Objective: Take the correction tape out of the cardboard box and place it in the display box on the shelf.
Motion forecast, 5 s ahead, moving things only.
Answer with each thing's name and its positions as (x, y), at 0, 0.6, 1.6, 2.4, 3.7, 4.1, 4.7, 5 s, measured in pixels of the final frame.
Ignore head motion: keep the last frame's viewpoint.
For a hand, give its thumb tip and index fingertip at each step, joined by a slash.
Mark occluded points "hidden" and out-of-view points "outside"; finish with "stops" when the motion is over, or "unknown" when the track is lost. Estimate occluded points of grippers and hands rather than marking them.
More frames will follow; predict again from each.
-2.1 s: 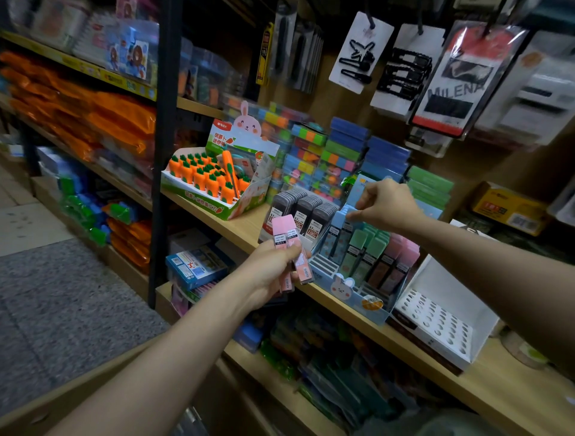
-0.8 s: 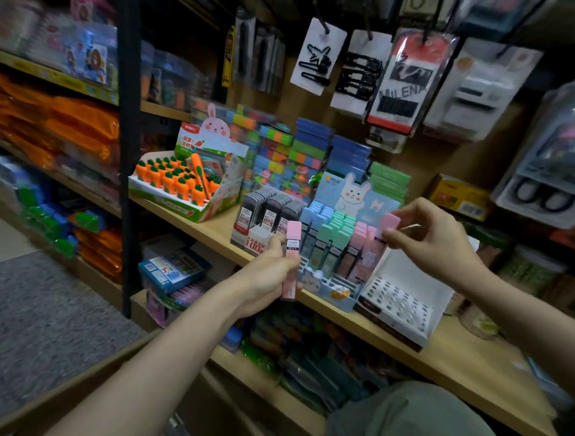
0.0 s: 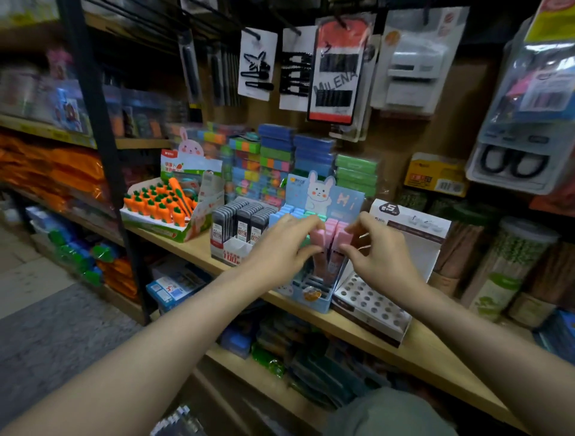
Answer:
pink correction tape pack: (339, 253) (337, 253) (334, 263) stops
left hand: (322, 245)/(323, 232) (322, 247)/(321, 233) (325, 232)/(331, 213) (311, 227)/(316, 205) (286, 236)/(292, 212) (289, 248)/(297, 220) (280, 227)/(284, 205) (269, 224)/(272, 202)
right hand: (338, 245)/(348, 236) (338, 245)/(345, 236) (334, 253)/(343, 223) (332, 242)/(341, 213) (309, 242)/(305, 226) (306, 254)/(305, 232) (301, 233)/(301, 212) (310, 223)/(304, 211)

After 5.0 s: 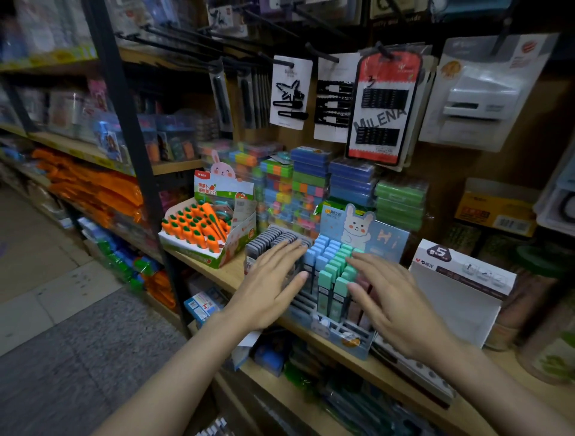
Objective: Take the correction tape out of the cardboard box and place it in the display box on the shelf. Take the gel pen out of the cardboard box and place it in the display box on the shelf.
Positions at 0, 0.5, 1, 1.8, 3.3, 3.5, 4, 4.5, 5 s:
pile of white-capped gel pens: (214, 428) (214, 428) outside outside stops
bunch of white-capped gel pens: hidden hidden hidden hidden (211, 405) (228, 378) (280, 351) (296, 354) (337, 368)
white-capped gel pen: hidden hidden hidden hidden hidden hidden (344, 348) (389, 341) (414, 310)
left hand: (305, 271)/(307, 243) outside outside outside (211, 388)/(215, 407) (244, 356)/(252, 370) (291, 329)/(306, 339) (303, 333)/(315, 344) (347, 353)/(366, 354)
right hand: (351, 281)/(342, 258) outside outside outside/(221, 427) (233, 394)/(229, 421) (247, 372)/(244, 419) (340, 349)/(337, 360) (389, 349)/(396, 356) (413, 302)/(409, 298)

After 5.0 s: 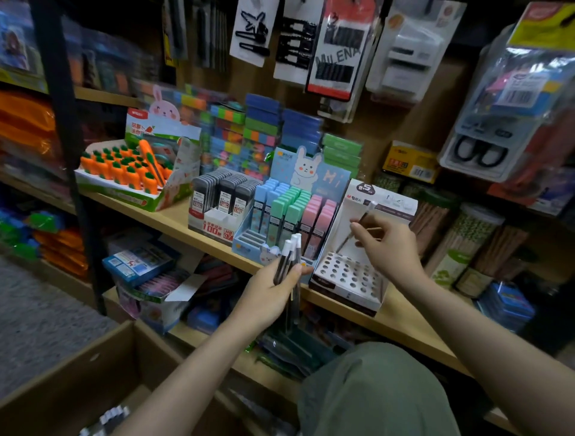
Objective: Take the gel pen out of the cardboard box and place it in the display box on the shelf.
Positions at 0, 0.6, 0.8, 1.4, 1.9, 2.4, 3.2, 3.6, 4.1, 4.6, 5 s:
bunch of white-capped gel pens: (289, 277) (299, 278) (300, 277) (301, 279) (287, 278) (284, 279) (280, 273) (284, 275) (279, 274) (276, 267) (278, 269)
white-capped gel pen: (354, 229) (344, 230) (342, 229) (341, 230) hidden hidden hidden hidden hidden hidden hidden
white-capped gel pen: hidden hidden hidden hidden (302, 280) (316, 256) (341, 230) (337, 225) (334, 234) stops
white-capped gel pen: hidden hidden hidden hidden hidden hidden hidden hidden (298, 276) (298, 271) (306, 264)
left hand: (299, 261)/(315, 263) (309, 263)/(319, 263) (309, 263)/(320, 262) (310, 265)/(320, 266) (306, 264)/(313, 274) (307, 270)/(314, 281) (294, 261)/(304, 252) (297, 273)/(305, 265) (302, 273)/(307, 273) (303, 266)/(305, 261) (303, 261)/(314, 270)
right hand: (353, 222)/(350, 221) (340, 218)/(350, 212) (340, 217)/(349, 210) (337, 229)/(349, 202) (332, 230)/(338, 207) (326, 237)/(321, 215) (348, 214)/(357, 196) (345, 204)/(346, 189) (339, 219)/(345, 211) (310, 244)/(315, 228) (311, 244)/(312, 227)

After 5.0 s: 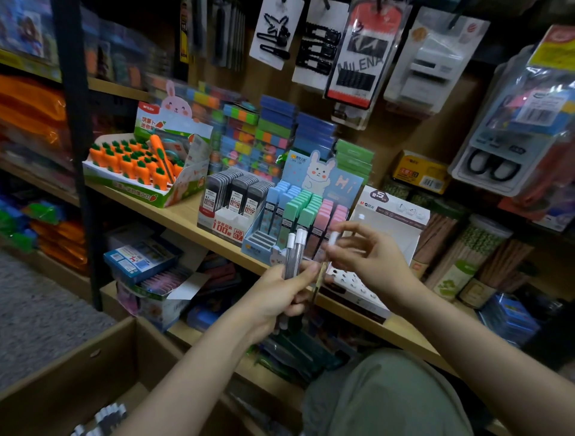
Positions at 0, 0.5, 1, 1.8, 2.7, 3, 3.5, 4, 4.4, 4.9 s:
bunch of white-capped gel pens: (292, 271) (289, 280) (292, 280) (292, 283) (285, 273) (295, 284) (298, 285) (300, 271) (343, 269) hidden
white-capped gel pen: (323, 268) (358, 229) (354, 233) hidden (345, 248) stops
white-capped gel pen: hidden hidden hidden (313, 248) (368, 229) (361, 234) (354, 241) hidden hidden hidden
white-capped gel pen: hidden hidden hidden hidden hidden hidden hidden (313, 252) (370, 241) (387, 232)
left hand: (317, 265)/(327, 274) (305, 275)/(317, 265) (308, 277)/(312, 280) (311, 269)/(326, 265) (304, 267)/(306, 252) (303, 287)/(316, 267) (312, 281)/(322, 275) (307, 276)/(321, 270) (360, 260)/(372, 264) (343, 249)/(348, 254)
right hand: (327, 248)/(329, 231) (364, 216)/(370, 199) (361, 216)/(366, 206) (325, 229)/(324, 207) (372, 211)/(387, 199) (366, 222)/(379, 214) (351, 221)/(359, 216) (374, 247)/(375, 233) (385, 226)/(393, 202) (393, 215)/(402, 207)

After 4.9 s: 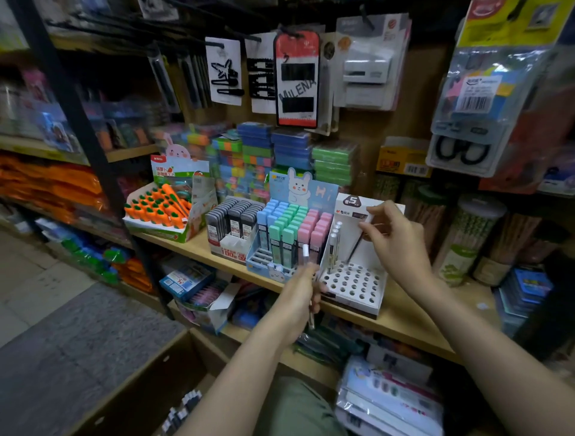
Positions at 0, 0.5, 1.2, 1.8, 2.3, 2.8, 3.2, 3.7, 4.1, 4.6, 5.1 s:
pile of white-capped gel pens: (182, 412) (182, 412) (182, 412) (182, 412) (182, 412) (182, 412) (182, 412) (182, 412) (182, 412) (182, 412) (178, 433)
white-capped gel pen: (358, 241) (353, 239) (349, 240) (345, 239) (345, 244) stops
white-capped gel pen: (308, 286) (310, 267) (317, 269) (319, 268) (318, 272) (351, 245) (350, 245) (346, 249) (342, 253) stops
left hand: (314, 266)/(325, 267) (311, 268)/(322, 260) (318, 274)/(325, 267) (320, 276)/(323, 268) (320, 279)/(319, 268) (341, 278)/(332, 262) (347, 312)/(344, 287) (345, 315)/(345, 289) (343, 306)/(342, 292) (164, 425)/(171, 426) outside
right hand: (361, 223)/(368, 215) (357, 221)/(361, 211) (352, 222)/(357, 216) (345, 223)/(350, 222) (349, 240)/(350, 222) (355, 236)/(362, 214) (354, 236)/(359, 220) (347, 237)/(348, 228) (352, 256)/(352, 229) (195, 402)/(194, 399) (200, 422)/(207, 408)

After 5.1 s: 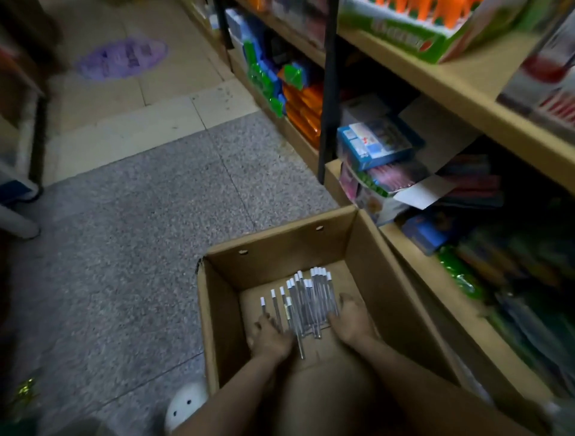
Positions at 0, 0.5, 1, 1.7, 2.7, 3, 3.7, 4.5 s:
pile of white-capped gel pens: (304, 304) (308, 297) (312, 298) (380, 421) stops
small bunch of white-capped gel pens: hidden hidden hidden (359, 280) outside outside outside hidden
left hand: (291, 323)/(266, 310) (300, 311)/(276, 302) (291, 306)/(292, 307) (405, 267)/(403, 275) outside outside outside unknown
right hand: (328, 309)/(336, 297) (321, 292)/(336, 282) (331, 299)/(331, 297) (392, 290)/(397, 295) unknown

